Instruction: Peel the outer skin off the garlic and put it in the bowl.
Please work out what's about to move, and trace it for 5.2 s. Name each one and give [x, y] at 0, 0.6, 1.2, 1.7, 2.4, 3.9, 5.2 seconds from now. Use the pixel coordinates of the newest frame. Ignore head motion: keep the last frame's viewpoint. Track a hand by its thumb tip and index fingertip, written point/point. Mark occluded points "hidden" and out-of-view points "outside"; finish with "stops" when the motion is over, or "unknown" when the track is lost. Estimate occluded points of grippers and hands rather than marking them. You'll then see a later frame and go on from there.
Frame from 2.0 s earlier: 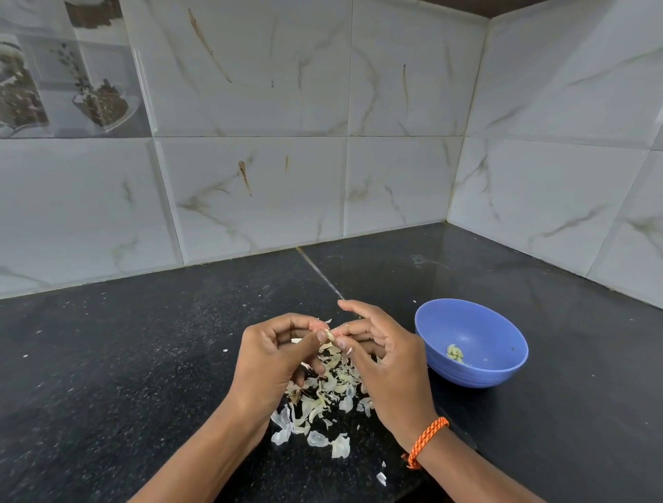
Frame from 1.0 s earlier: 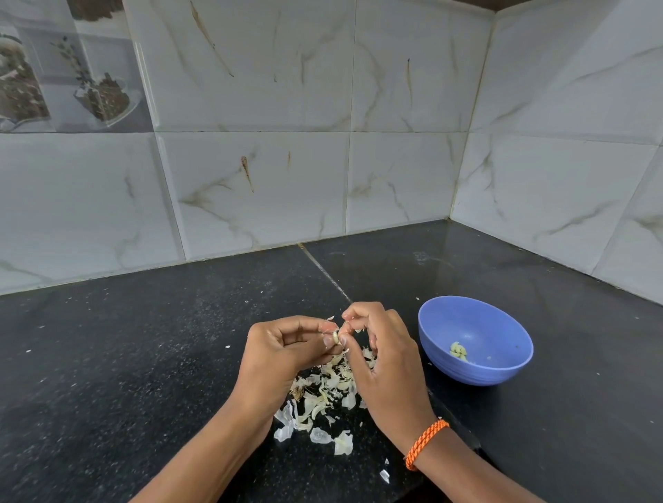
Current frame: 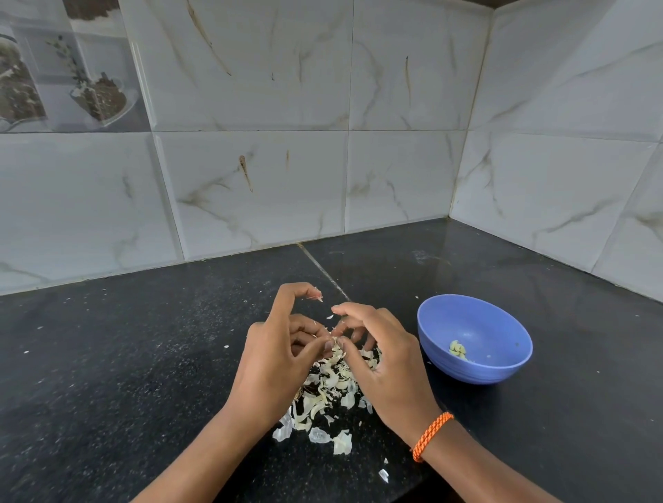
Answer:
left hand: [333, 337]/[317, 295] [336, 337]/[322, 302] [338, 337]/[314, 314] [324, 324]/[305, 302] [330, 331]/[314, 312] [328, 329]/[310, 308] [331, 329]/[319, 304]
right hand: [343, 342]/[337, 308] [345, 340]/[336, 310] [339, 339]/[341, 327] [370, 318]/[352, 311] [339, 336]/[344, 306] [369, 320]/[359, 302] [344, 330]/[353, 300]

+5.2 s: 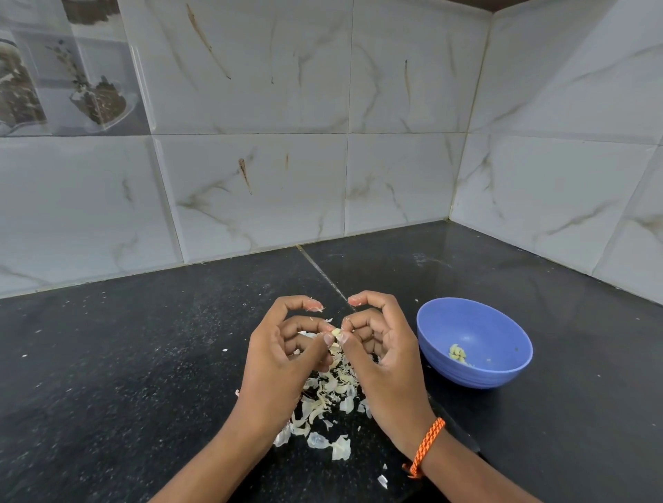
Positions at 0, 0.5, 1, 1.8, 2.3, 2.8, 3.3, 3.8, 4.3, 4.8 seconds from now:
small garlic clove: [337, 333] [334, 331] [318, 321] [325, 329] [332, 336] [358, 313] [460, 308] hidden hidden hidden
left hand: [330, 333]/[317, 308] [327, 333]/[316, 310] [314, 324]/[302, 304] [320, 329]/[308, 309] [325, 335]/[313, 312] [308, 327]/[311, 310] [298, 333]/[310, 320] [326, 333]/[331, 329] [308, 330]/[318, 333] [322, 332]/[305, 349]
right hand: [343, 334]/[351, 304] [344, 341]/[342, 314] [349, 347]/[342, 313] [349, 331]/[346, 315] [338, 339]/[351, 297] [366, 307]/[375, 268] [464, 307]/[466, 271] [339, 322]/[346, 303] [345, 327]/[334, 321] [333, 338]/[348, 356]

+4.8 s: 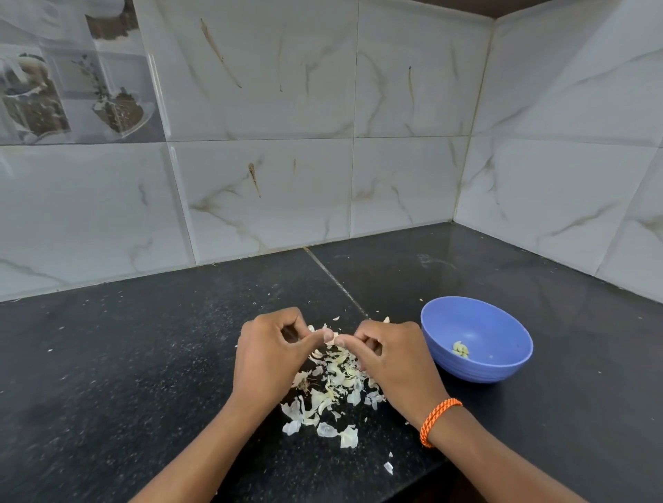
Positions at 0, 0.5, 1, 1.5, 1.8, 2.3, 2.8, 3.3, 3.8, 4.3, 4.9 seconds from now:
small garlic clove: hidden hidden hidden hidden hidden hidden hidden hidden hidden [330, 332] [344, 345]
left hand: [330, 328]/[315, 344] [303, 322]/[307, 319] [302, 320]/[304, 333] [311, 331]/[323, 332] [331, 343]/[328, 347] [342, 349]/[338, 348] [338, 343]/[337, 349] [284, 320]/[295, 317] [273, 314]/[282, 310] [328, 345]/[325, 330] [350, 348]/[343, 340]
right hand: [341, 334]/[354, 351] [344, 343]/[335, 341] [329, 379]/[324, 375] [327, 377]/[328, 380] [346, 353]/[345, 348] [347, 344]/[344, 339] [345, 345]/[342, 344] [315, 355]/[309, 357] [301, 348]/[298, 353] [333, 327]/[328, 325] [351, 346]/[346, 335]

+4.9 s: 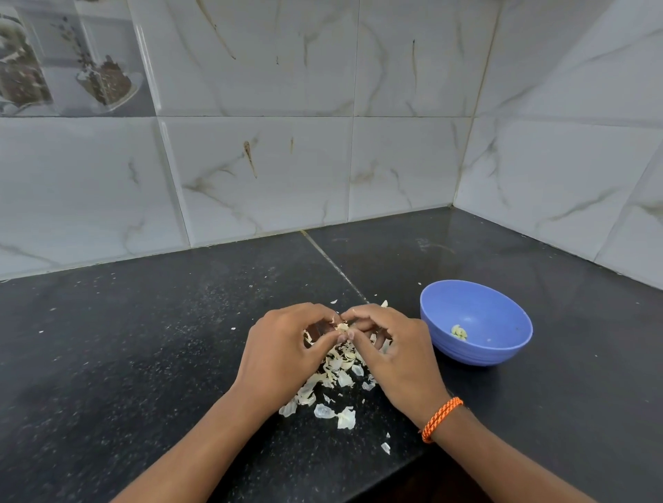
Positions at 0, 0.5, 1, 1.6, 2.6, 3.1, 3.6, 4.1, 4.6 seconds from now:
small garlic clove: [343, 328] [341, 324] [341, 323] [343, 323] [343, 320] [354, 318] [350, 321] [348, 322] [344, 325]
left hand: [349, 330]/[342, 323] [336, 322]/[340, 323] [329, 322]/[337, 321] [333, 316]/[338, 321] [334, 316]/[339, 317] [329, 319]/[330, 313] [328, 317]/[337, 314] [341, 323]/[339, 326] [342, 323]/[339, 327]
right hand: [350, 329]/[345, 317] [347, 327]/[344, 322] [353, 324]/[346, 325] [355, 323]/[351, 324] [341, 329]/[343, 311] [355, 322]/[357, 315] [354, 322]/[356, 316] [347, 325]/[364, 296] [352, 325]/[360, 287]

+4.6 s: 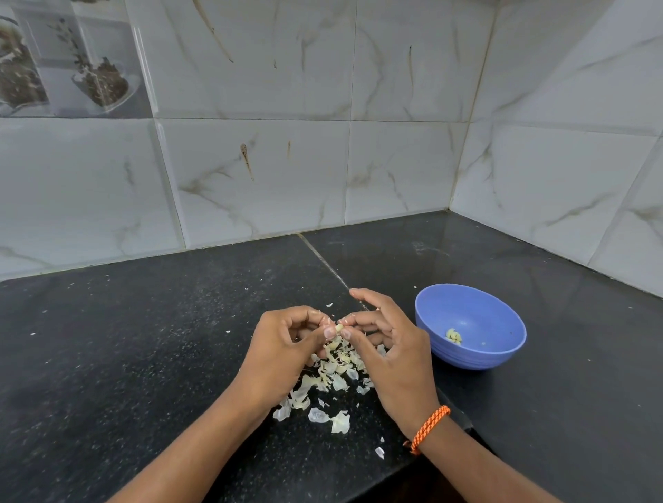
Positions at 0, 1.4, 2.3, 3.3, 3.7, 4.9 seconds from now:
small garlic clove: [339, 329] [442, 272] hidden hidden hidden hidden
left hand: [336, 326]/[333, 331] [302, 321]/[306, 321] [287, 328]/[287, 319] [308, 335]/[312, 331] [307, 314]/[305, 316] [319, 315]/[321, 325]
right hand: [346, 329]/[354, 291] [444, 269]/[438, 249] [339, 311]/[329, 316] [337, 295]/[329, 301] [338, 330]/[333, 333] [353, 325]/[341, 313]

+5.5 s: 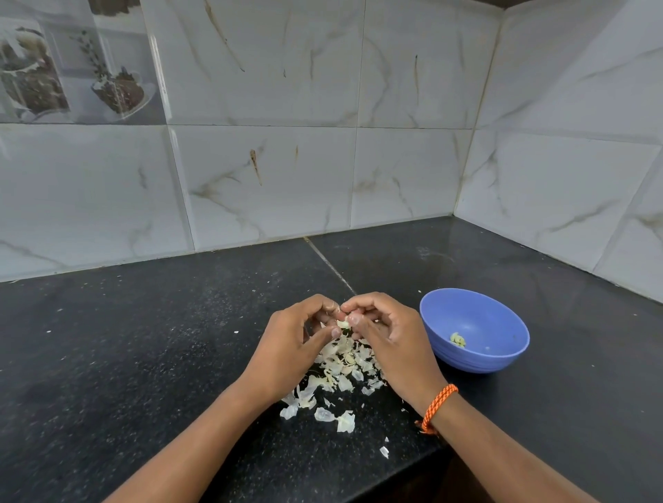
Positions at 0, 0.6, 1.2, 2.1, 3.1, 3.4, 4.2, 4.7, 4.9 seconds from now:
left hand: [338, 327]/[343, 319] [318, 311]/[327, 310] [341, 327]/[338, 329] [314, 314]/[320, 291] [288, 310]/[308, 296] [333, 328]/[332, 317] [341, 329]/[339, 331] [336, 321]/[340, 329] [335, 324]/[341, 323]
right hand: [353, 315]/[346, 310] [356, 317]/[351, 313] [352, 322]/[344, 320] [346, 329]/[336, 327] [304, 341]/[292, 346] [337, 316]/[329, 283] [351, 323]/[342, 302] [355, 317]/[343, 297] [348, 324]/[334, 301]

